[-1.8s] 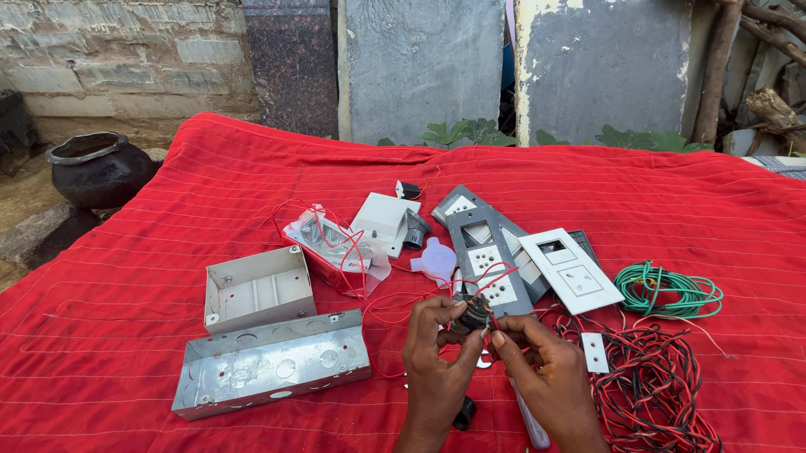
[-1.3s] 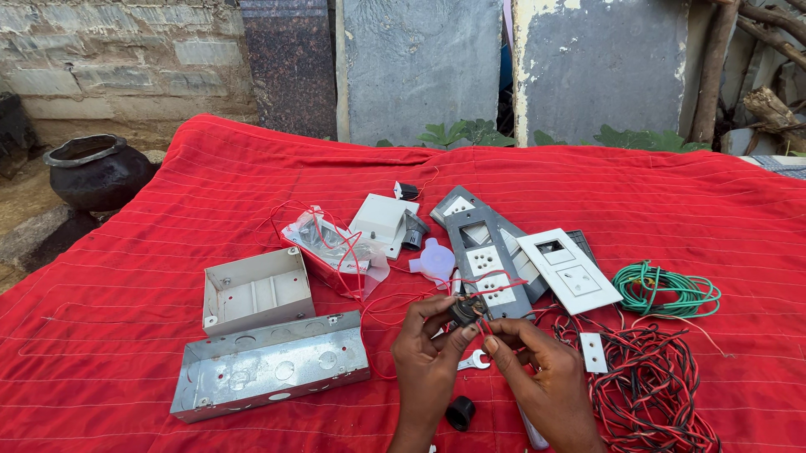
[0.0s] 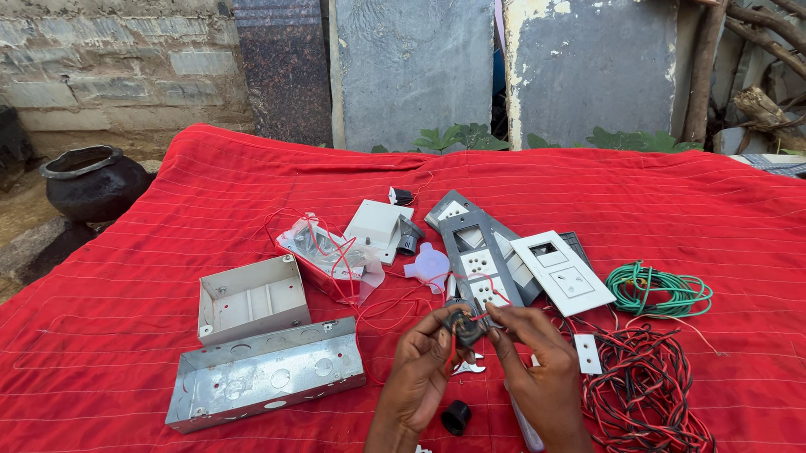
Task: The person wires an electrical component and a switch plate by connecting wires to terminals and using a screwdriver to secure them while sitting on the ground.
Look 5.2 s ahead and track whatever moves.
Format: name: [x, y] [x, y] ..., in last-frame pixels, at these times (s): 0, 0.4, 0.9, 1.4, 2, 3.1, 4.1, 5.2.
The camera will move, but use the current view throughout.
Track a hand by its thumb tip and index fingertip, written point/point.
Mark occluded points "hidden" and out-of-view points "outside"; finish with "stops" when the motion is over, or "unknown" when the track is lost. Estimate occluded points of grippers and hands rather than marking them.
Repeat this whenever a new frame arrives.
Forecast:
black bulb holder with red wires: [463, 327] [454, 316] [446, 311] [449, 313] [454, 323] [468, 317] [459, 317] [432, 315]
black plastic holder cap: [456, 418] [456, 418] [456, 418] [456, 418] [456, 418] [456, 418] [456, 418] [509, 331]
left hand: [449, 333]/[464, 312] [438, 320]/[445, 296] [432, 317]/[439, 295] [436, 319]/[442, 296] [440, 330]/[455, 306] [485, 340]/[479, 314] [440, 323]/[465, 309] [408, 312]/[437, 302]
right hand: [493, 334]/[491, 307] [485, 341]/[488, 318] [439, 362]/[473, 304] [454, 353]/[474, 300] [485, 336]/[478, 321] [476, 340]/[481, 329] [460, 342]/[484, 336] [535, 323]/[515, 310]

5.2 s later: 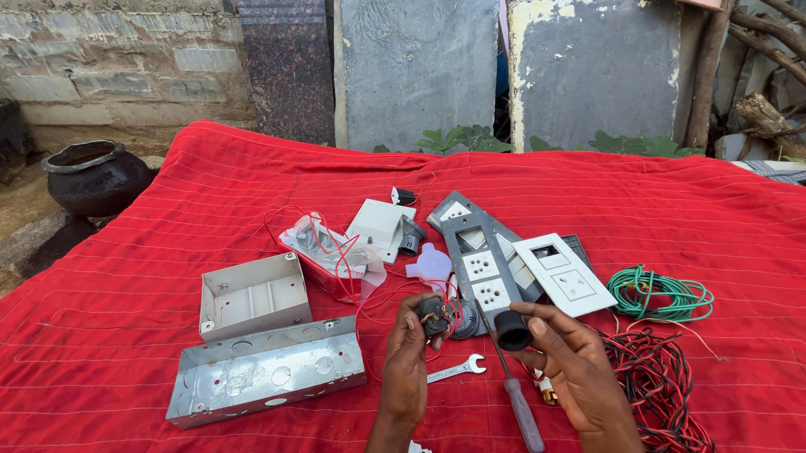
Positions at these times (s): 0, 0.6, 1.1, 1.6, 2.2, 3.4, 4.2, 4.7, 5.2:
black bulb holder with red wires: [433, 315] [456, 323] [465, 320] [453, 321] [482, 339] [466, 327] [471, 330] [477, 337] [480, 336]
black plastic holder cap: [511, 331] [526, 313] [513, 354] [535, 337] [514, 323] [496, 330] [499, 331] [505, 337] [510, 335]
left hand: [410, 312]/[439, 302] [439, 323]/[461, 306] [465, 337]/[465, 305] [433, 327]/[463, 303] [487, 363]/[481, 323] [468, 342]/[464, 309] [483, 350]/[469, 311] [480, 354]/[477, 324] [488, 355]/[477, 325]
right hand: [537, 324]/[516, 311] [531, 334]/[536, 295] [512, 337]/[491, 337] [526, 361]/[524, 330] [515, 335]/[512, 302] [510, 350]/[495, 322] [500, 347]/[492, 314] [501, 355]/[496, 319] [507, 355]/[500, 319]

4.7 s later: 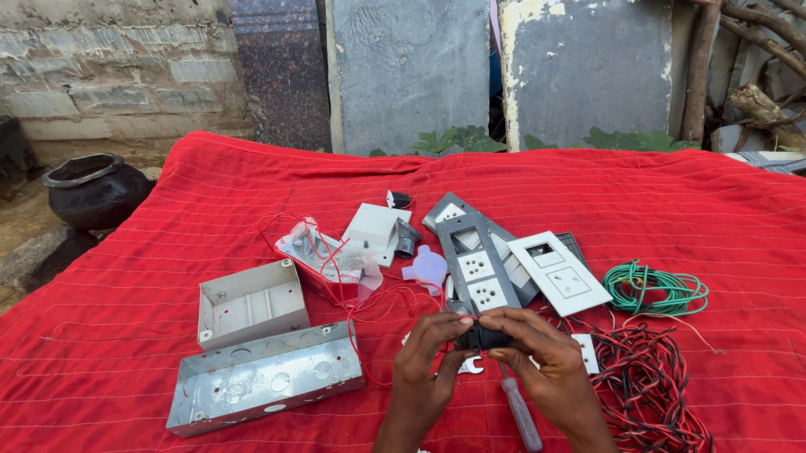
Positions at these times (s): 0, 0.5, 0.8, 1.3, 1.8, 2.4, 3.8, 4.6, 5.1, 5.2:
black bulb holder with red wires: [467, 335] [471, 333] [468, 327] [444, 314] [432, 322] [440, 318] [453, 332] [449, 330] stops
black plastic holder cap: [494, 333] [497, 332] [497, 325] [508, 320] [496, 352] [499, 362] [516, 336] [505, 341] [498, 344] [498, 344]
left hand: [471, 351]/[467, 322] [479, 352]/[467, 323] [478, 346]/[469, 309] [438, 326]/[436, 293] [419, 330]/[443, 303] [423, 322]/[451, 309] [440, 325]/[462, 315] [446, 336]/[451, 306] stops
right hand: [493, 352]/[487, 316] [498, 352]/[490, 316] [494, 344]/[495, 303] [503, 336]/[503, 304] [497, 342]/[481, 341] [465, 353]/[469, 350] [518, 346]/[505, 328] [526, 328]/[495, 320] [520, 332]/[489, 315] [520, 334]/[491, 317]

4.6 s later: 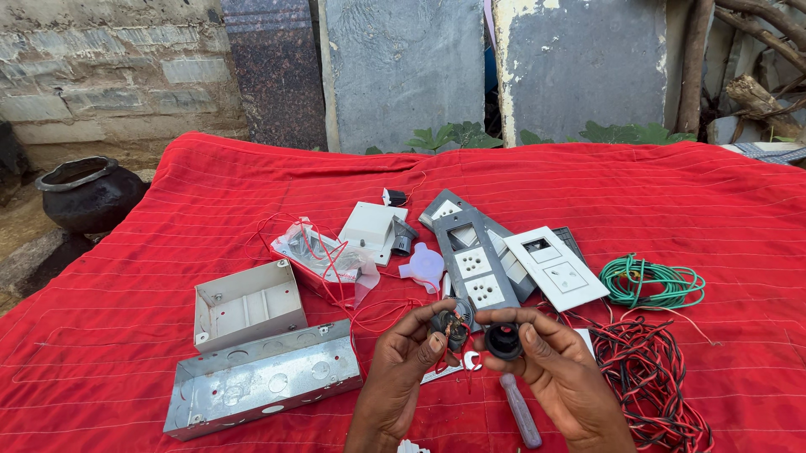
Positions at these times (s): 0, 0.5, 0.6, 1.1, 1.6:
black bulb holder with red wires: [448, 330] [446, 329] [445, 329] [430, 322] [384, 302]
black plastic holder cap: [504, 340] [497, 343] [497, 343] [505, 324] [521, 328]
left hand: [445, 336]/[450, 306] [442, 337]/[449, 306] [442, 337]/[449, 306] [427, 332]/[430, 294] [392, 314]/[375, 282]
right hand: [525, 326]/[494, 319] [519, 331]/[487, 313] [519, 332]/[490, 316] [525, 319]/[503, 305] [503, 344]/[504, 328]

